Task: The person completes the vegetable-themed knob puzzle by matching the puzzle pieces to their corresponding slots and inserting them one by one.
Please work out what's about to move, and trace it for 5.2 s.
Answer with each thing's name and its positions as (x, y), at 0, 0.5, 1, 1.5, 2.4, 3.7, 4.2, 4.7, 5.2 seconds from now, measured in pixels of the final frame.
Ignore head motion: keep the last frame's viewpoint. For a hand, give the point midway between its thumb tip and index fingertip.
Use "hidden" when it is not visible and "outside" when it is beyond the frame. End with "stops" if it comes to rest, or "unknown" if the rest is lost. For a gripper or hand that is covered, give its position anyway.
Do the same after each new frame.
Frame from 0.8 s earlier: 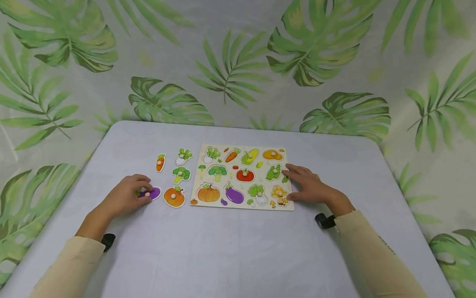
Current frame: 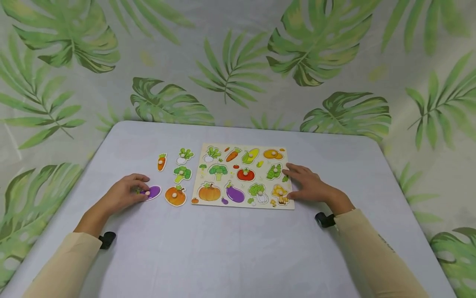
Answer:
purple eggplant puzzle piece: (150, 193) (153, 189) (184, 184) (198, 184) (229, 189) (235, 195) stops
left hand: (155, 194) (157, 190) (187, 186) (201, 184) (231, 189) (238, 193) stops

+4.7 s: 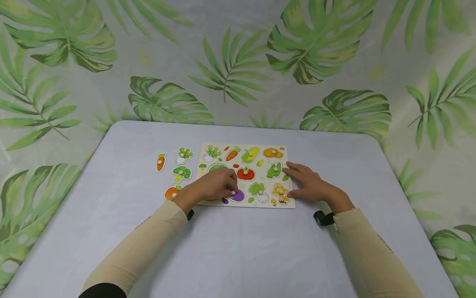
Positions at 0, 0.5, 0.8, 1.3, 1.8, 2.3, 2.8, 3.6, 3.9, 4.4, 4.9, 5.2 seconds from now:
orange pumpkin puzzle piece: (173, 194) (173, 194) (173, 194) (173, 194) (173, 194) (176, 196) (176, 195) (181, 192) (181, 192) (191, 192) (205, 191) (209, 192)
left hand: (239, 193) (239, 193) (238, 194) (219, 186) (185, 176) (181, 192) (181, 196) (185, 193) (185, 193) (195, 192) (209, 192) (212, 193)

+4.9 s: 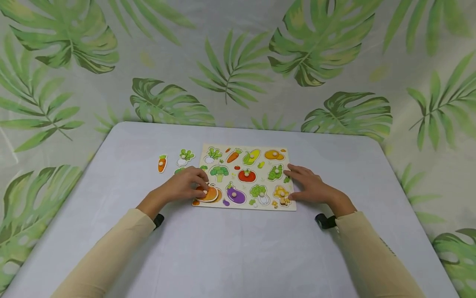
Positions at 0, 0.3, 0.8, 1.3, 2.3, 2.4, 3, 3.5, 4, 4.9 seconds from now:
left hand: (211, 194) (214, 194) (215, 195) (214, 195) (191, 179) (186, 175) (166, 160) (167, 164) stops

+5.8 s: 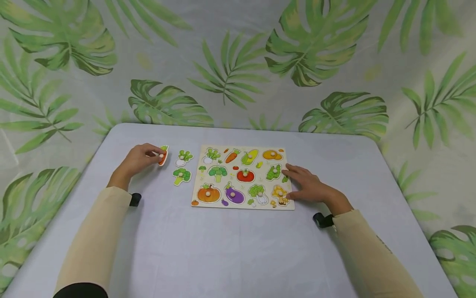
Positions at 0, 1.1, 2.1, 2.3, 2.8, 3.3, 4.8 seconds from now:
orange carrot puzzle piece: (162, 156) (212, 154) (231, 155) stops
left hand: (168, 157) (216, 153) (235, 154) (236, 154) (236, 154) (236, 156) (225, 149)

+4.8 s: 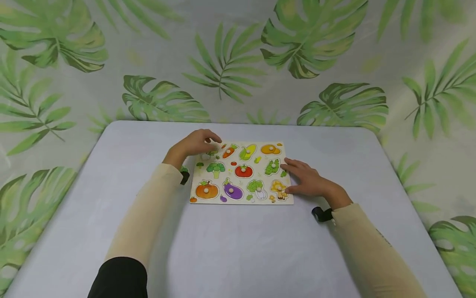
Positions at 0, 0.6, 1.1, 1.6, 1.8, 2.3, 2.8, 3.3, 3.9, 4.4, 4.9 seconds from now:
white radish puzzle piece: (181, 156) (181, 156) (181, 156) (181, 155) (182, 156) (181, 155) (181, 155) (181, 151) (189, 148) (198, 146) (202, 151)
left hand: (222, 145) (190, 150) (184, 155) (185, 154) (184, 155) (185, 155) (185, 154) (185, 150) (192, 148) (201, 146) (206, 149)

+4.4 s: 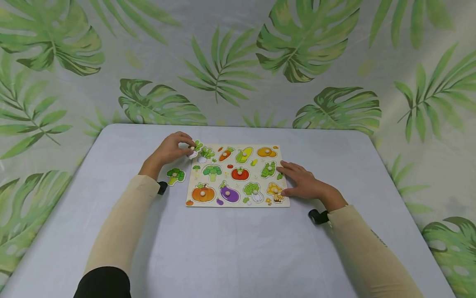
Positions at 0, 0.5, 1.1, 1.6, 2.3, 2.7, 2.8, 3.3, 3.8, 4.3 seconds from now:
white radish puzzle piece: (194, 149) (199, 153) (205, 154) stops
left hand: (198, 149) (202, 151) (208, 154) (209, 155) (209, 155) (209, 156) (209, 156) (208, 155) (202, 150) (187, 158)

